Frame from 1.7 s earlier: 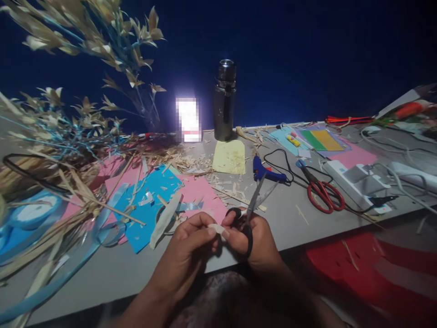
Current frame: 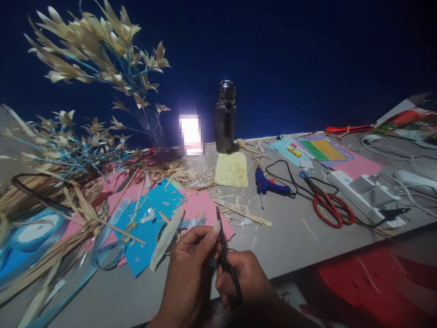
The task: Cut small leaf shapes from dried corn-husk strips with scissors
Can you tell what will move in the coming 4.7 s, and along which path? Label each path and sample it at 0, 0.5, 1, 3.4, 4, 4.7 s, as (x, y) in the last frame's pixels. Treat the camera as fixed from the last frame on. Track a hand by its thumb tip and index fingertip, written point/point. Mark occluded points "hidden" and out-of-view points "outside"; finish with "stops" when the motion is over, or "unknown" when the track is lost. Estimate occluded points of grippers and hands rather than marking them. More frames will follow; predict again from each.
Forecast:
black-handled scissors: (224, 251) (223, 251) (252, 219) hidden (276, 226) (273, 227)
small corn-husk piece: (217, 228) (215, 230) (225, 247) hidden hidden hidden
small corn-husk strip: hidden hidden hidden hidden (219, 252) (220, 233)
left hand: (219, 230)/(215, 238) (218, 232)/(215, 240) (220, 242)/(215, 253) (150, 192)/(143, 212) (197, 226)/(199, 222) (208, 226)/(211, 224)
right hand: (213, 285)/(219, 292) (212, 287)/(223, 295) (228, 242)/(231, 230) unknown

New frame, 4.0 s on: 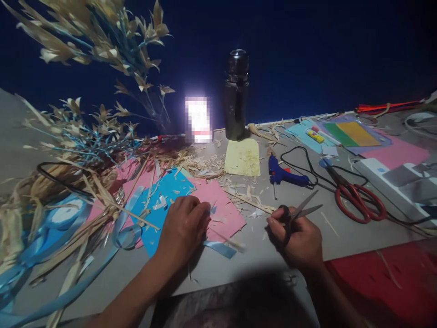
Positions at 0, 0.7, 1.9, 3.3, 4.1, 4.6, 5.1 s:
black-handled scissors: (291, 219) (288, 220) (263, 218) (259, 245) (264, 232) (265, 229) (264, 224)
small corn-husk strip: (229, 241) (230, 223) (238, 229) (235, 237) (231, 246) (229, 253) (230, 248)
left hand: (206, 216)/(209, 211) (217, 216)/(220, 214) (238, 227)/(238, 244) (216, 232)/(224, 242) (219, 236)/(228, 243) (213, 247)/(230, 249) (232, 247)/(228, 255)
right hand: (269, 218)/(274, 221) (268, 221)/(271, 224) (245, 230)/(245, 223) (247, 242)/(245, 245) (234, 247)/(242, 240) (235, 250)/(241, 242) (244, 250)/(240, 241)

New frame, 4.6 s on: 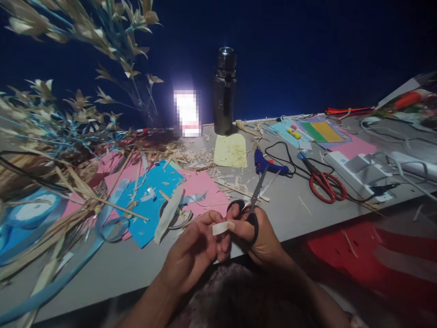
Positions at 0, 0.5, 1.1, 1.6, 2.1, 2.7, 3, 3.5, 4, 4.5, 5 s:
black-handled scissors: (251, 206) (251, 201) (247, 202) (250, 212) (240, 209) (221, 232) (223, 232) (223, 235) (236, 237) (237, 252) (238, 250)
small corn-husk strip: (220, 228) (221, 224) (222, 226) (217, 221) (211, 211) (209, 206) (210, 206) (209, 208) (207, 218) (206, 228) (208, 229)
left hand: (206, 220)/(221, 225) (223, 222)/(219, 231) (224, 223)/(220, 235) (222, 228)/(217, 225) (217, 217)/(211, 223) (214, 209)/(208, 218) (216, 209)/(210, 218) (214, 210)/(208, 219) (205, 214)/(202, 222) (208, 225)/(203, 225) (209, 227)/(204, 227)
right hand: (226, 224)/(231, 220) (233, 222)/(230, 218) (230, 227)/(229, 222) (221, 225)/(228, 220) (212, 236)/(222, 226) (212, 265)/(216, 266) (211, 263)/(219, 266) (215, 266)/(223, 269) (234, 264)/(238, 272) (239, 287)/(248, 280) (242, 286)/(256, 278)

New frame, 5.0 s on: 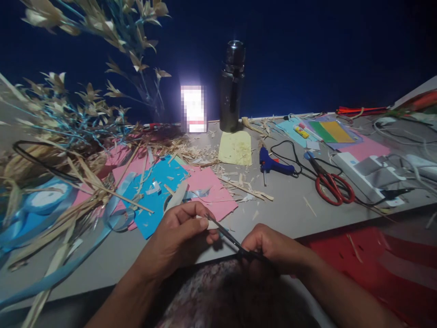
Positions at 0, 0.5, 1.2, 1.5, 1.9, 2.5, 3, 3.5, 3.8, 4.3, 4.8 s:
black-handled scissors: (240, 247) (246, 242) (236, 242) (242, 222) (251, 209) (232, 237) (226, 244) (225, 243) (235, 230) (233, 252) (234, 250)
small corn-husk strip: (211, 224) (208, 220) (203, 214) (215, 216) (221, 222) (209, 220) (209, 224) (207, 222) (209, 222) (209, 233) (207, 230)
left hand: (212, 223)/(207, 222) (214, 216)/(205, 225) (210, 213)/(204, 222) (215, 212)/(210, 218) (225, 224)/(222, 229) (217, 220)/(210, 229) (214, 223)/(207, 234) (211, 225)/(210, 232) (211, 222)/(204, 228) (212, 232)/(201, 239) (209, 227)/(199, 234)
right hand: (243, 282)/(256, 276) (247, 274)/(266, 266) (233, 267)/(254, 260) (228, 249)/(236, 244) (220, 228)/(229, 219) (227, 269)/(232, 269) (222, 281)/(236, 280) (220, 274)/(233, 278) (229, 261)/(236, 265) (244, 286)/(247, 285) (246, 269)/(248, 273)

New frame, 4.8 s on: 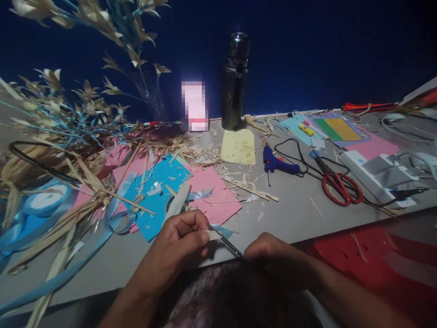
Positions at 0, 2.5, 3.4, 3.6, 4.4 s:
black-handled scissors: (239, 254) (262, 172) (265, 180) (272, 180) (238, 215)
small corn-husk piece: hidden hidden (236, 201) (230, 198) (221, 199)
left hand: (214, 231)/(203, 239) (189, 150)/(190, 165) (233, 194)/(229, 207) (227, 192)/(223, 206) (224, 200)/(218, 207)
right hand: (252, 275)/(254, 279) (238, 178)/(246, 180) (240, 202)/(240, 200) (246, 201)/(245, 196) (234, 242)/(231, 241)

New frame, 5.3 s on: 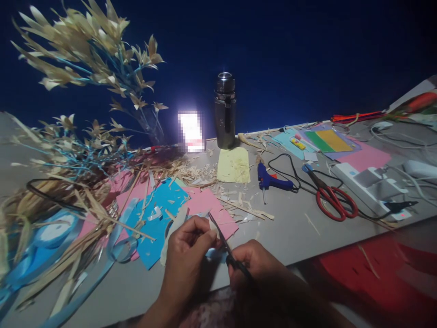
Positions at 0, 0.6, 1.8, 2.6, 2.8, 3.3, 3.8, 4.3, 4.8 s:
black-handled scissors: (229, 254) (230, 255) (249, 219) (257, 211) (254, 213) (250, 214) (244, 227) (240, 203) (249, 165)
small corn-husk piece: (214, 231) (213, 233) (226, 234) (221, 229) (223, 230) (225, 240) (224, 248) (222, 230) (202, 156)
left hand: (217, 230)/(212, 239) (216, 233)/(212, 242) (225, 236)/(221, 245) (223, 235)/(220, 240) (224, 235)/(221, 241) (226, 243)/(219, 251) (226, 249)/(218, 258) (222, 233)/(214, 243) (204, 150)/(201, 158)
right hand: (231, 287)/(238, 285) (226, 291)/(240, 293) (221, 242)/(229, 229) (230, 225)/(236, 222) (230, 228)/(234, 227) (229, 235)/(230, 226) (218, 252)/(223, 242) (220, 233)/(223, 224) (232, 175)/(238, 175)

